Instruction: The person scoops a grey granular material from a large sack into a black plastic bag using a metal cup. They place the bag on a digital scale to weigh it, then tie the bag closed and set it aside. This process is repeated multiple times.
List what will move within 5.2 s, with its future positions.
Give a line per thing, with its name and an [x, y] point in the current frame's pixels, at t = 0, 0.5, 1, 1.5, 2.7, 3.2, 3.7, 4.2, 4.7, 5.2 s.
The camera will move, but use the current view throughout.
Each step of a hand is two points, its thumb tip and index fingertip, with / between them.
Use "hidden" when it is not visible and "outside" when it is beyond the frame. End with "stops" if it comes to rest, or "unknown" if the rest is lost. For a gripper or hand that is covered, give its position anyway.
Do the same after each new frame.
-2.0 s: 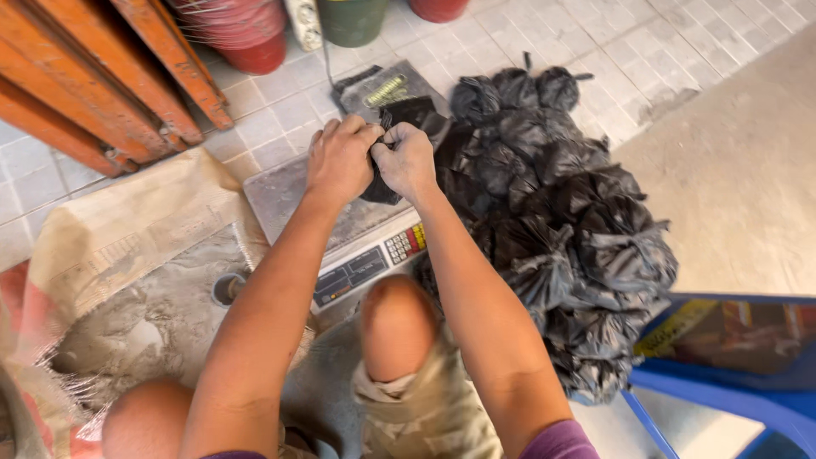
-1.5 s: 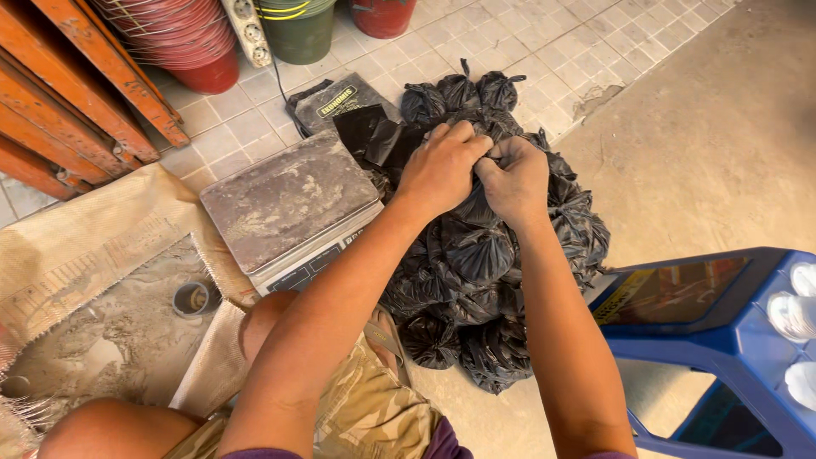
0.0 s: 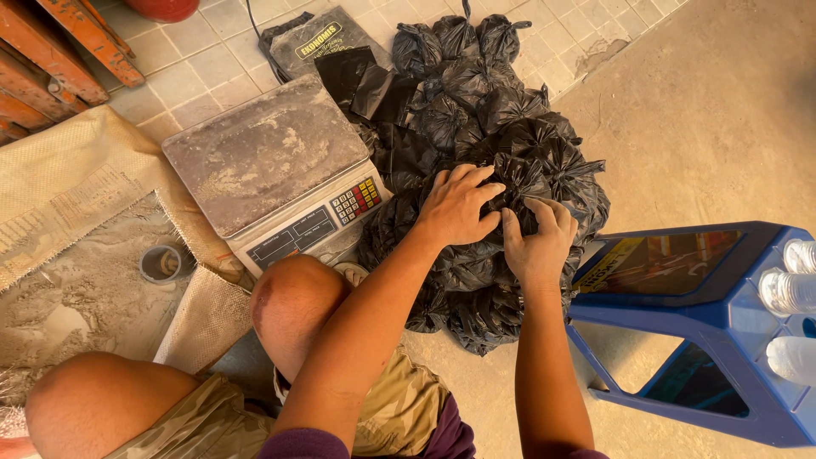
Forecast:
filled black plastic bag: [509, 204] [497, 193] [507, 188] [507, 188] [507, 188] hidden hidden hidden hidden hidden
thin black plastic bag: hidden hidden hidden hidden [370, 117] [56, 166] outside outside stops
left hand: [496, 214]/[500, 188] [481, 203]/[485, 171] [405, 152]/[398, 132] [371, 168]/[377, 143] [364, 152]/[346, 112] [7, 172]/[30, 156] outside outside outside outside
right hand: [510, 210]/[529, 202] [491, 189]/[509, 177] [411, 149]/[419, 137] [396, 168]/[406, 173] [379, 69]/[386, 80] [85, 143]/[108, 159] [69, 237]/[78, 233] [56, 225]/[64, 230] [108, 234]/[108, 225] [55, 240]/[56, 238]

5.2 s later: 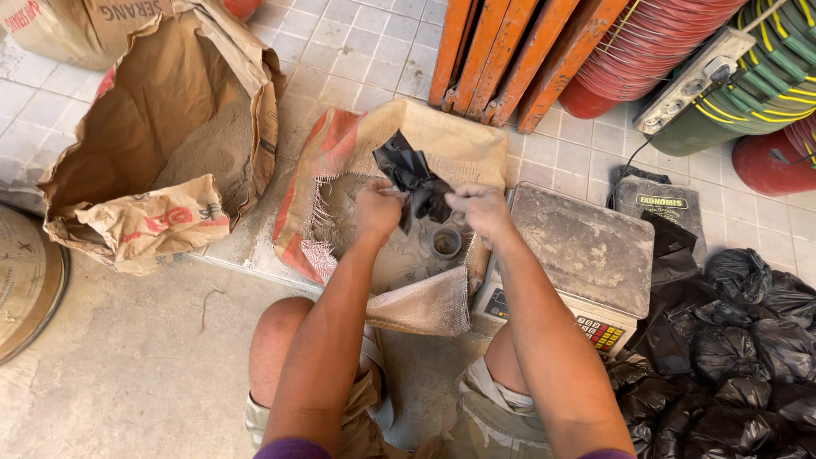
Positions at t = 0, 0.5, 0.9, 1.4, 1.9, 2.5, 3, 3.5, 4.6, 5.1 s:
thin black plastic bag: [414, 179] [428, 201] [446, 218] [442, 219] [449, 217] [432, 218] [422, 190] [388, 204] [381, 187] [383, 217]
grey metal cup: [445, 242] [445, 242] [445, 242] [445, 242] [445, 242] [445, 242] [445, 242] [445, 242] [425, 234] [463, 208]
left hand: [403, 198]/[394, 187] [397, 206]/[364, 177] [436, 210]/[429, 198] [432, 206]/[431, 192] [430, 213]/[428, 210] [434, 215]/[416, 199] [390, 201]/[379, 191] [351, 204]/[367, 190] [363, 178]/[370, 165] [369, 211]/[377, 207]
right hand: [450, 197]/[449, 195] [473, 171]/[471, 177] [463, 177]/[462, 181] [431, 207]/[457, 169] [470, 201]/[480, 182] [442, 231]/[441, 211] [435, 222]/[443, 186] [427, 200]/[437, 198] [425, 213]/[434, 230] [444, 198]/[479, 227]

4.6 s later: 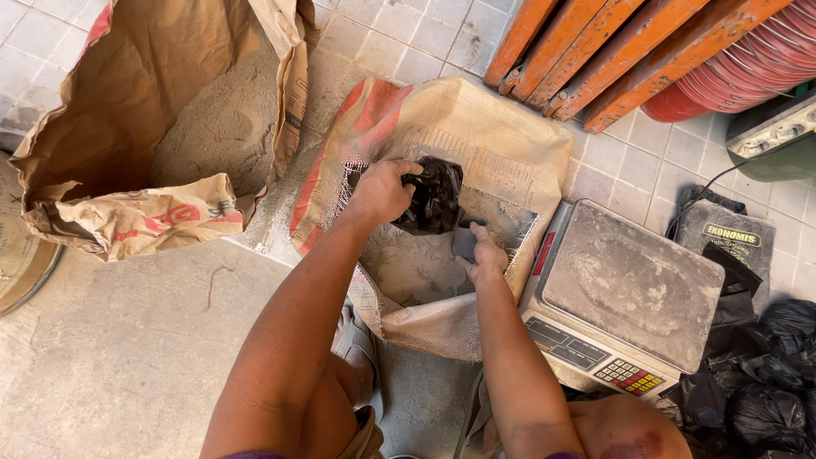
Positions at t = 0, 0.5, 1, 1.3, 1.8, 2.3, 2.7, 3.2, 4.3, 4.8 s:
thin black plastic bag: [431, 196] [426, 228] [409, 232] [402, 238] [404, 242] [405, 235] [405, 224] [407, 229] [406, 219] [404, 225]
grey metal cup: [465, 242] [512, 213] [480, 190] [470, 190] [444, 205] [414, 231] [400, 218] [453, 206] [518, 208] [487, 194]
left hand: [411, 183]/[421, 168] [412, 221]/[420, 214] [384, 223]/[393, 217] [371, 226]/[386, 215] [372, 230]/[387, 208] [385, 225]/[395, 202] [373, 221]/[381, 202] [375, 223]/[380, 205] [387, 225]/[389, 202] [378, 222]/[381, 201]
right hand: [471, 223]/[475, 239] [491, 201]/[526, 239] [462, 194]/[496, 193] [451, 198]/[482, 195] [453, 210]/[459, 208] [412, 230]/[423, 227] [405, 231]/[399, 215] [443, 193]/[465, 205] [511, 194]/[539, 218] [471, 199]/[496, 196]

